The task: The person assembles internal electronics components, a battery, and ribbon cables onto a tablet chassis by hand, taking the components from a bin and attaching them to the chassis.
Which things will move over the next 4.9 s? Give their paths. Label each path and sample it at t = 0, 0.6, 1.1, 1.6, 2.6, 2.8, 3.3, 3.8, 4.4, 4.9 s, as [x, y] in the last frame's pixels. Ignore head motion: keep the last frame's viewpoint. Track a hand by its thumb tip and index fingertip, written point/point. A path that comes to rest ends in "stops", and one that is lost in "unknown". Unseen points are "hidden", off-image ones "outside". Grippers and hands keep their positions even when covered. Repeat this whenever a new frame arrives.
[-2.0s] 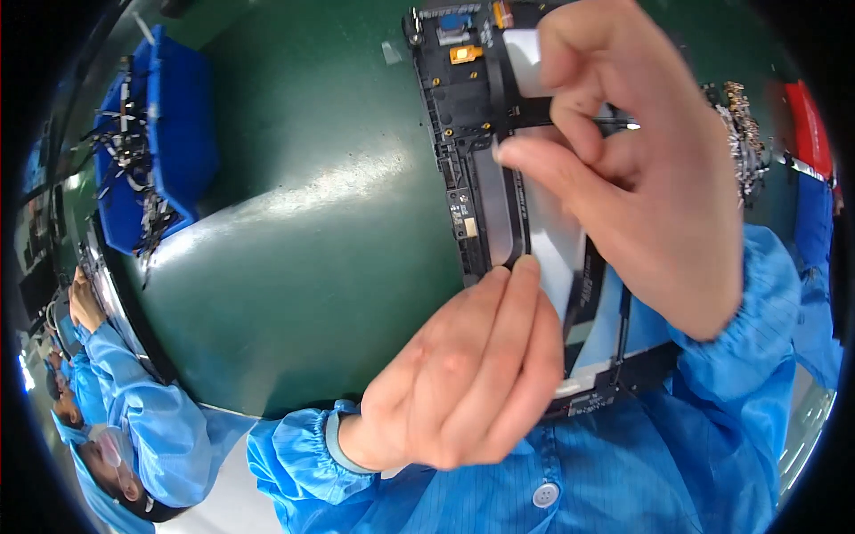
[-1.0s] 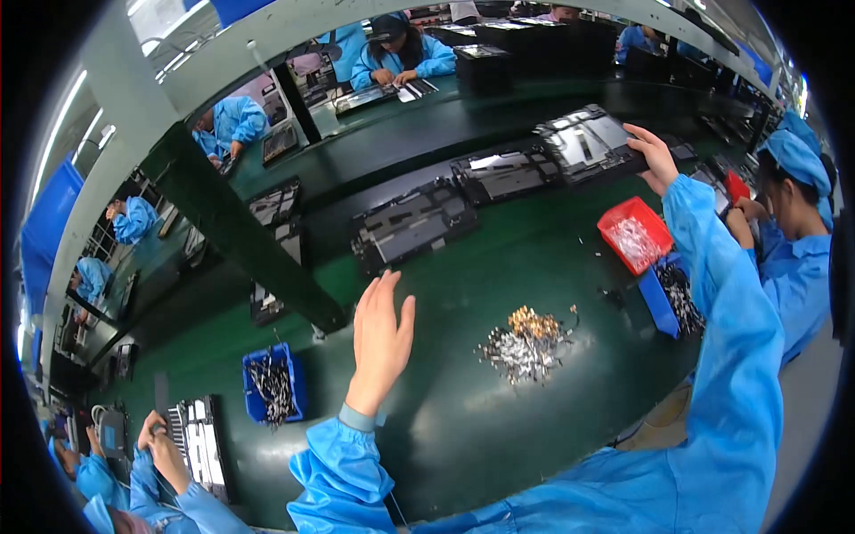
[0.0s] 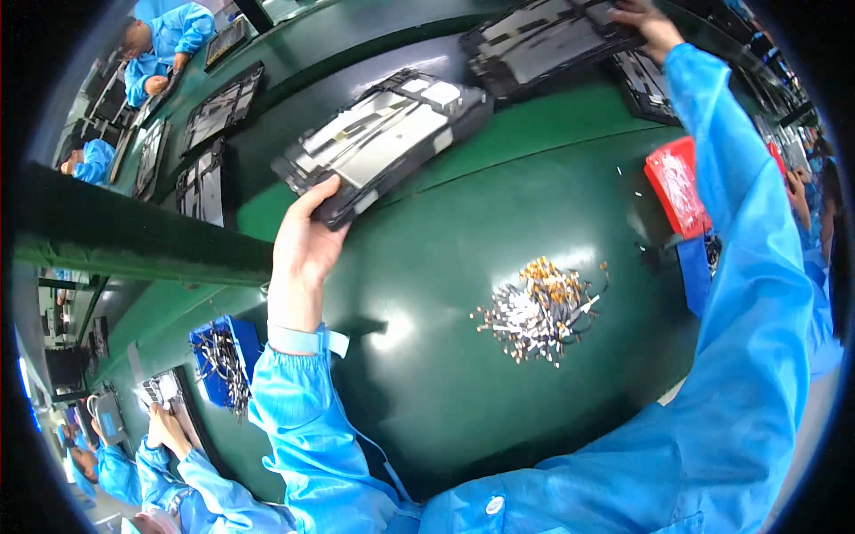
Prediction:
black tablet chassis with silver panels: [385, 142] [346, 419] [349, 437] stops
black tablet chassis with silver panels: [554, 43] [579, 424] [471, 424] [470, 412] [470, 412] [470, 412] [470, 412] [470, 412] [470, 412] [480, 406]
thin black cable with connectors: hidden hidden hidden hidden [315, 459] [357, 468] [423, 474] [444, 469] [468, 464] [489, 449]
left hand: [318, 181]/[319, 172] [390, 481]/[370, 470] [386, 521]/[390, 516] [212, 303]/[206, 296] [307, 460]/[304, 439] [362, 470]/[363, 452] [432, 482]/[430, 469] [452, 485]/[456, 471] [457, 494]/[465, 480] [472, 486]/[484, 477]
right hand: [612, 13]/outside [660, 316]/[618, 233] [480, 344]/[430, 316] [437, 428]/[406, 419] [336, 478]/[321, 473] [362, 479]/[348, 472] [439, 488]/[425, 483] [464, 484]/[455, 476] [700, 204]/[699, 177] [554, 407]/[558, 372]

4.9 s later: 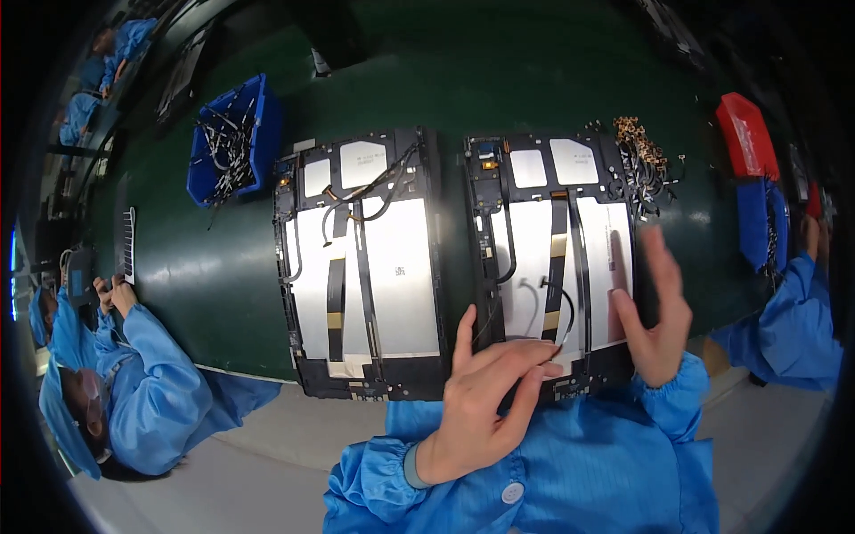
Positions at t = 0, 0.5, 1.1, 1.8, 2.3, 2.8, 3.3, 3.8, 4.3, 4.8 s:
thin black cable with connectors: [568, 310] [540, 311] [533, 285] [532, 272] [528, 268] [520, 269] [529, 263] [523, 247] [521, 253] [518, 255]
left hand: [528, 369]/[548, 355] [496, 400]/[495, 371] [471, 342]/[489, 315] [473, 327]/[487, 313] [505, 324]/[513, 319] [497, 324]/[508, 322] [508, 331]/[512, 321] [510, 324]/[510, 308] [503, 315]/[509, 316] [506, 312]/[510, 311]
right hand: [636, 289]/[659, 231] [551, 303]/[528, 284] [539, 273]/[520, 253] [543, 264]/[530, 241] [536, 252]/[530, 231] [534, 248]/[525, 219] [550, 265]/[526, 230] [539, 221]/[531, 203] [526, 217]/[529, 205] [525, 221]/[526, 207]

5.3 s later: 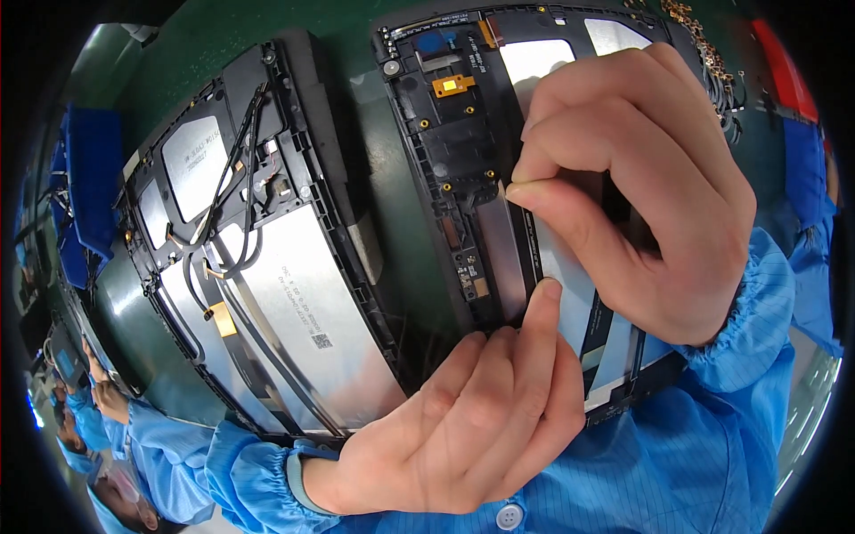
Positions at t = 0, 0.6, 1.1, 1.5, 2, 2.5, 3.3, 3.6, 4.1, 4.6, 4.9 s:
black tablet chassis with silver panels: [541, 214] [541, 214] [541, 214] [576, 235] [586, 255] [821, 320] hidden hidden hidden hidden hidden
thin black cable with connectors: [530, 247] [528, 247] [526, 254] [526, 254] [484, 250] [738, 294] hidden hidden hidden hidden hidden
left hand: [504, 339]/[534, 338] [517, 355]/[536, 340] [534, 391]/[520, 362] [537, 375]/[530, 340] [544, 410]/[542, 354] [708, 503]/[731, 225] unknown
right hand: [515, 179]/[530, 155] [567, 231]/[531, 189] [686, 294]/[680, 263] [695, 315]/[709, 262] [643, 337]/[682, 271] [757, 408]/[811, 337] unknown

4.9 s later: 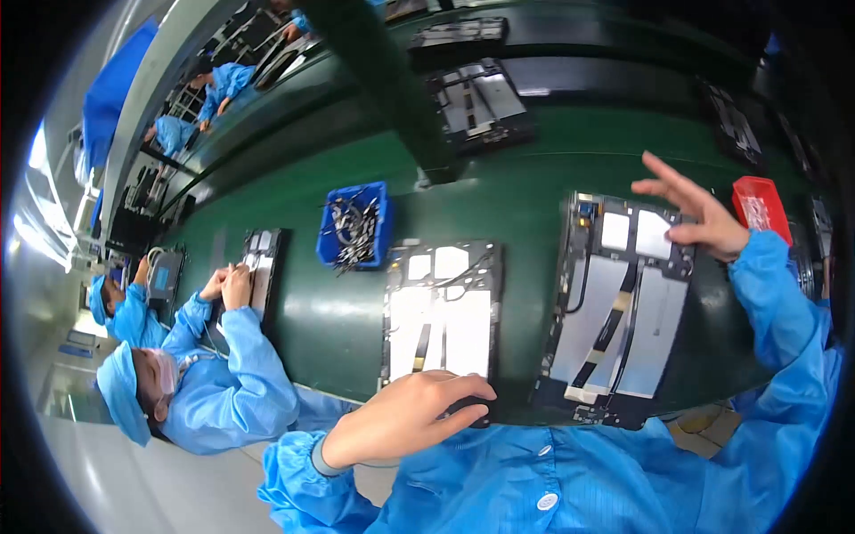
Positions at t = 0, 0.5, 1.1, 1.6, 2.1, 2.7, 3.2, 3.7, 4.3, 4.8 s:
black tablet chassis with silver panels: [617, 310] [597, 310] [597, 310] [597, 310] [597, 310] [597, 310] [597, 310] [597, 310] [597, 310] [584, 305]
thin black cable with connectors: [468, 283] [468, 283] [467, 282] [451, 302] [543, 361] [582, 400] [609, 394] [607, 392] [599, 361] [575, 346]
left hand: [482, 414]/[490, 398] [361, 318]/[371, 310] [440, 289]/[439, 280] [448, 297]/[444, 293] [524, 363]/[526, 357] [578, 376]/[599, 360] [582, 422]/[602, 394] [595, 413]/[606, 398] [569, 411]/[585, 386] [530, 397]/[542, 359]
right hand: [680, 238]/[653, 157] [524, 143]/[512, 102] [641, 272]/[629, 253] [554, 344]/[537, 334] [542, 388]/[537, 374] [594, 398]/[581, 388] [603, 409]/[608, 383] [602, 405]/[607, 387] [764, 265]/[753, 227] [582, 341]/[572, 325]

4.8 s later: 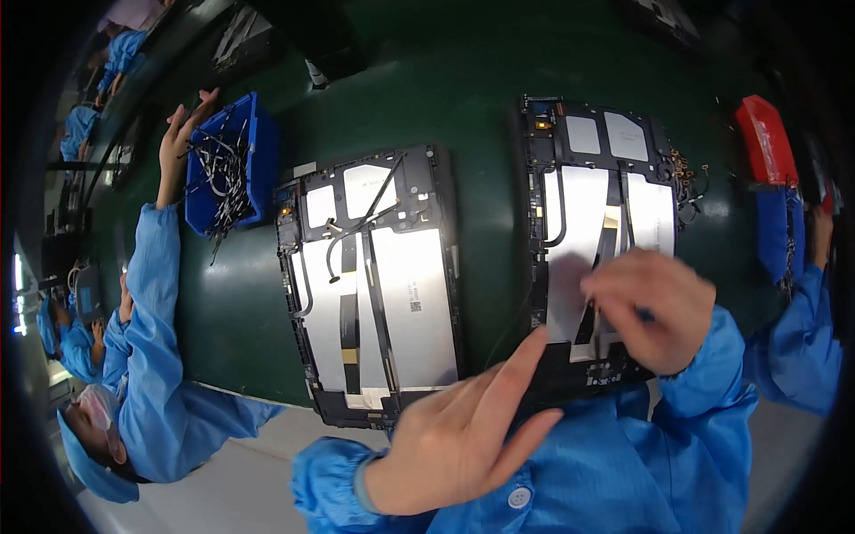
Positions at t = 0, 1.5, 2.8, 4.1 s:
black tablet chassis with silver panels: [598, 247] [588, 220] [615, 255] [669, 4]
thin black cable with connectors: [585, 310] [567, 230] [568, 214] hidden
left hand: [527, 397]/[541, 341] [548, 306]/[552, 300] [534, 364]/[519, 269] [312, 261]/[314, 235]
right hand: [597, 302]/[583, 282] [583, 219]/[579, 199] [641, 323]/[699, 271] outside

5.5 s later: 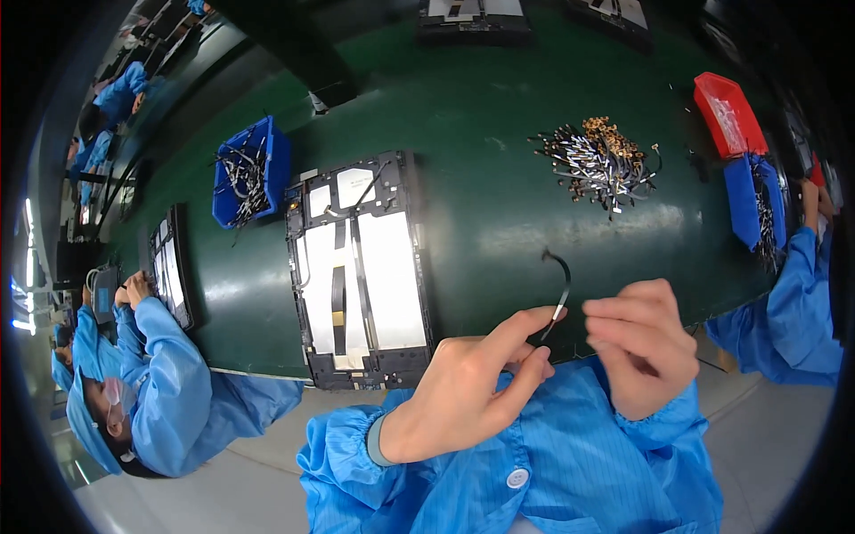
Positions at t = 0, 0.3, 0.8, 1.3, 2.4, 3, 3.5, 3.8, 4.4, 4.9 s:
black tablet chassis with silver panels: [358, 271] [358, 271] [358, 271] [447, 277] [439, 266] stops
thin black cable with connectors: [564, 291] [572, 323] [248, 324] [380, 319] [417, 297] [421, 290] [419, 281] [418, 281] [413, 284] [411, 287]
left hand: [536, 359]/[547, 314] [560, 356]/[570, 312] [271, 329]/[282, 326] [400, 346]/[406, 338] [397, 345]/[395, 328] [414, 354]/[414, 337] [440, 335]/[423, 318] [439, 332]/[422, 315] [431, 333]/[418, 318] [400, 374]/[405, 366]
right hand: [585, 335]/[587, 320] [574, 331]/[573, 305] [739, 114]/[740, 108] [596, 255]/[560, 225] [433, 297]/[415, 281] [434, 282]/[422, 268] [434, 267]/[422, 257] [431, 266]/[418, 256] [424, 266]/[413, 254] [437, 272]/[406, 262]

